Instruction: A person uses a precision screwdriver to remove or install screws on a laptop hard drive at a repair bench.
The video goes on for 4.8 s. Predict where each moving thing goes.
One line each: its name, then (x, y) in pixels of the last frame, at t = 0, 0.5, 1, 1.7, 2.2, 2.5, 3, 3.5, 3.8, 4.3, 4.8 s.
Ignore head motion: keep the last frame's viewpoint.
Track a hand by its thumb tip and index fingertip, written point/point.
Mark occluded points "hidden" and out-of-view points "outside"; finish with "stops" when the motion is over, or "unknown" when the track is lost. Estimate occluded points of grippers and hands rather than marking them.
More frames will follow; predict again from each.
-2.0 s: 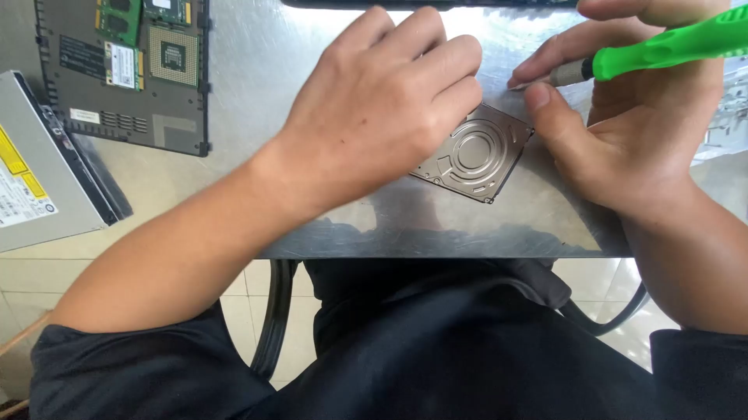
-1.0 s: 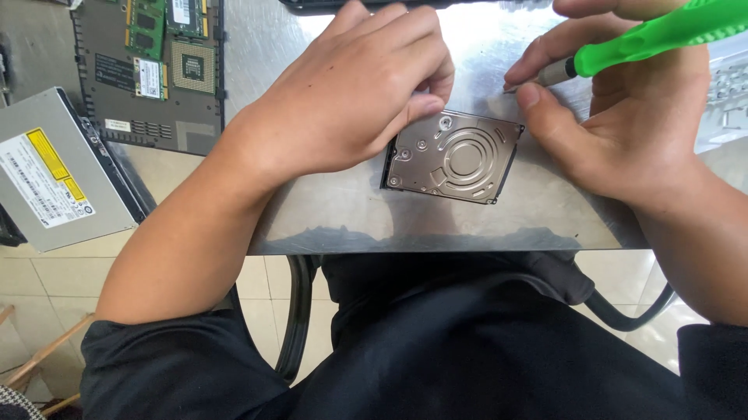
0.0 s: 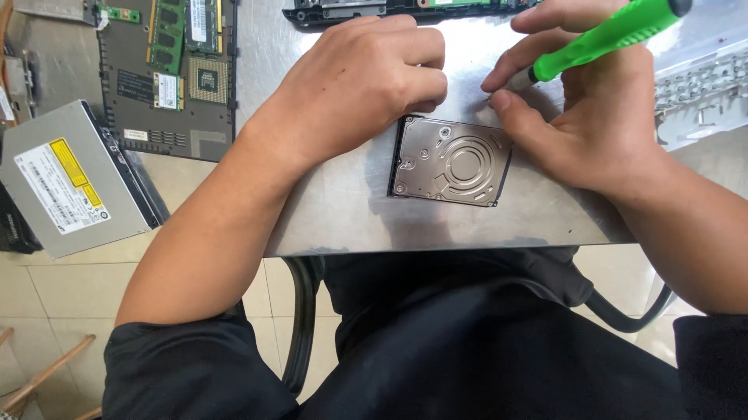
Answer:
silver laptop hard drive: (451, 161) (451, 161) (451, 161) (452, 164) (443, 140) (447, 138) (448, 142) (448, 143) (450, 143) (451, 142) (462, 133)
green precision screwdriver: (590, 45) (550, 290) (556, 314) (683, 52) (590, 10) (558, 5) (551, 24) (533, 65) (528, 42) (540, 26) (576, 12)
left hand: (416, 77)/(405, 94) (558, 43)/(538, 51) outside (400, 226)/(426, 103) (370, 150)/(449, 69) (392, 155)/(441, 73) (379, 143)/(448, 74) (383, 147)/(456, 68) (385, 148)/(448, 83) (390, 145)/(457, 61) (421, 139)/(450, 73)
right hand: (494, 87)/(524, 24) (530, 258)/(489, 238) (522, 268)/(508, 258) (548, 71)/(579, 34) (499, 32)/outside (478, 40)/outside (466, 65)/(513, 25) (462, 74)/(475, 62) (469, 72)/(490, 41) (490, 55)/outside (517, 55)/(521, 18)

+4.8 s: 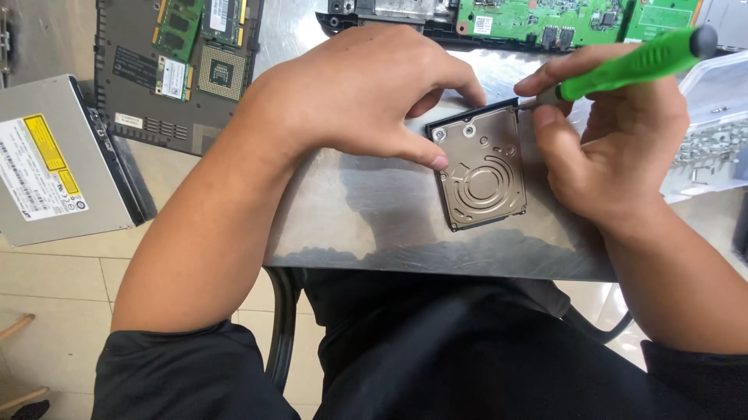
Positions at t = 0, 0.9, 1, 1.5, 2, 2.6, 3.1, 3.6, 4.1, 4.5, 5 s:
green precision screwdriver: (614, 73) (618, 84) (624, 79) (627, 76) (630, 92) (615, 82) (619, 85) (622, 76) (621, 57) (628, 66) (653, 59)
left hand: (440, 168)/(477, 107) (433, 169)/(472, 105) (424, 181)/(476, 104) (427, 168)/(487, 104) (433, 168)/(484, 106) (434, 170)/(483, 104) (433, 167)/(483, 106) (433, 168)/(482, 110) (435, 166)/(483, 111) (438, 169)/(483, 109) (461, 150)/(499, 93)
right hand: (548, 102)/(559, 69) (536, 107)/(588, 51) (536, 98)/(577, 57) (530, 100)/(609, 18) (514, 120)/(612, 34) (542, 102)/(575, 28) (543, 106)/(597, 28) (532, 98)/(588, 21) (555, 85)/(626, 13) (564, 86)/(637, 9) (575, 80)/(671, 2)

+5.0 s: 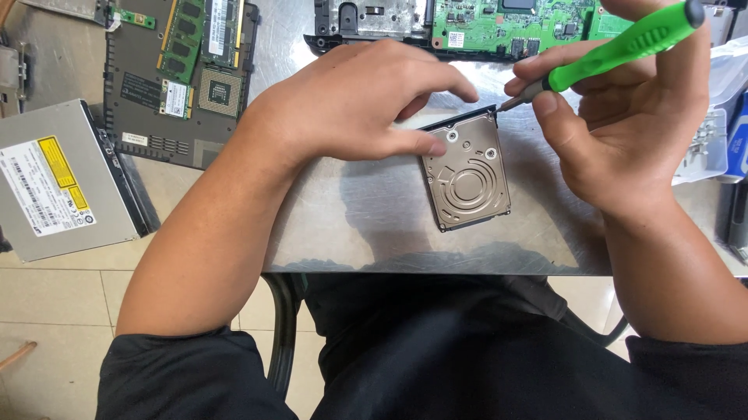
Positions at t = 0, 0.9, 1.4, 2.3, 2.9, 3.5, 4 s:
green precision screwdriver: (598, 61) (581, 70) (578, 66) (581, 74) (581, 69) (586, 76) (575, 84)
left hand: (442, 153)/(474, 100) (452, 142)/(475, 102) (453, 141)/(475, 103) stops
right hand: (536, 83)/(606, 12) (530, 92)/(585, 37) (529, 91)/(580, 33) (526, 92)/(589, 52) (534, 85)/(587, 48) (537, 90)/(597, 50) (522, 96)/(585, 66)

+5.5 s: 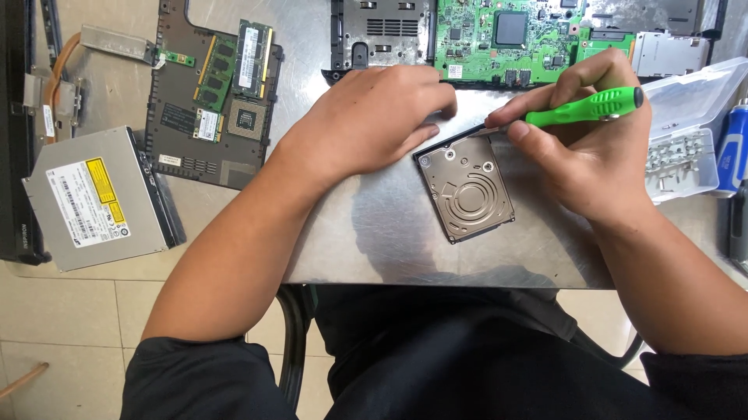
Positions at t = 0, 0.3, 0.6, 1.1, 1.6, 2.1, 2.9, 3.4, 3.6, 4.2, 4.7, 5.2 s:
silver laptop hard drive: (464, 184) (464, 184) (464, 184) (464, 184) (464, 184) (464, 184) (450, 164) (450, 151) (451, 150) (421, 149) (429, 141) (404, 167)
green precision screwdriver: (563, 114) (567, 116) (556, 151) (544, 317) (623, 349) (695, 225) (572, 107) (571, 128) (543, 170) (463, 135) (462, 148) (436, 165)
left hand: (437, 131)/(438, 117) (433, 126)/(422, 118) (438, 112)/(434, 100) (671, 93)/(657, 105) (745, 121)/(739, 92) (446, 216)/(477, 123) (406, 200)/(416, 117) (400, 203)/(419, 107) (402, 199)/(417, 108) (403, 198)/(414, 113) (406, 192)/(419, 106) (404, 167)/(439, 84)
right hand: (509, 122)/(559, 97) (512, 123)/(564, 99) (495, 157)/(537, 137) (536, 364)/(508, 303) (627, 402)/(564, 317) (737, 255)/(680, 174) (540, 101)/(575, 79) (532, 134)/(564, 107) (488, 186)/(513, 142) (415, 160)/(423, 153) (413, 169)/(423, 158) (413, 177)/(418, 169)

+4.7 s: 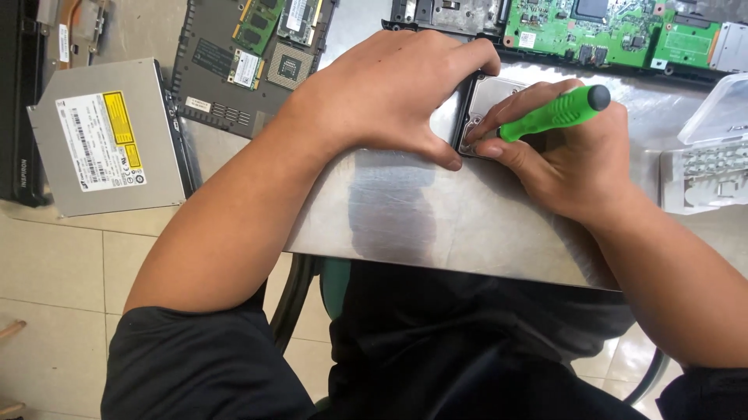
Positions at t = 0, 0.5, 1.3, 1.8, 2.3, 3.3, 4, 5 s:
silver laptop hard drive: (497, 111) (518, 119) stops
green precision screwdriver: (538, 121) (515, 134) (512, 143) (527, 119) (531, 104) (525, 106) (528, 96) (555, 76)
left hand: (456, 170)/(484, 73) (496, 126)/(554, 29) (556, 112)/(630, 63) (558, 146)/(558, 105) (550, 119)/(606, 63) (565, 149)/(553, 84) (554, 108)/(587, 59) (533, 52)/(545, 42)
right hand: (476, 141)/(487, 130) (474, 150)/(479, 142) (476, 151)/(491, 133) (477, 130)/(495, 109) (484, 131)/(503, 120) (482, 132)/(502, 116) (478, 145)/(489, 92) (516, 115)/(535, 70)

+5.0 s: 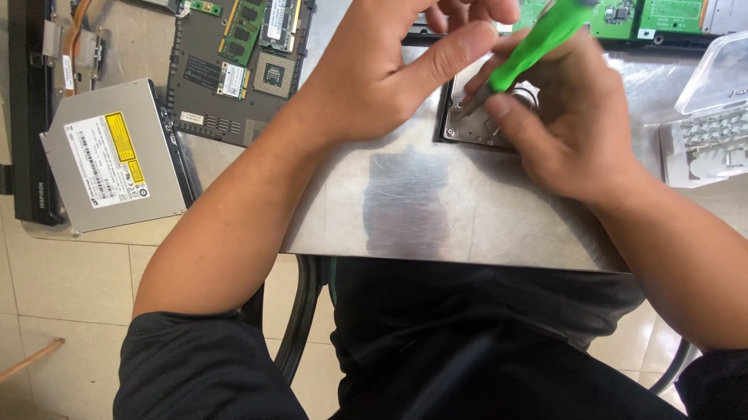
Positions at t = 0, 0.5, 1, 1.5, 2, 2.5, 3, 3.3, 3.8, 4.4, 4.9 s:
green precision screwdriver: (526, 55) (545, 43) (544, 40) (515, 57) (503, 59) (524, 58) (511, 60) (506, 47) (517, 51) (513, 47) (502, 51)
left hand: (487, 32)/(502, 21) (450, 96)/(459, 71) (456, 101)/(467, 77) (498, 39)/(501, 48) (535, 81)/(509, 39) (512, 78)/outside (489, 37)/outside (509, 55)/(518, 12) (516, 66)/(543, 10) (501, 46)/(548, 13) (523, 71)/(528, 20)
right hand: (492, 99)/(505, 51) (504, 73)/(543, 37) (505, 66)/(544, 35) (493, 80)/(517, 71) (488, 72)/(513, 63) (480, 86)/(489, 72) (482, 87)/(496, 71) (477, 69)/(504, 56) (487, 72)/(494, 61) (485, 82)/(478, 41) (488, 73)/(489, 55)

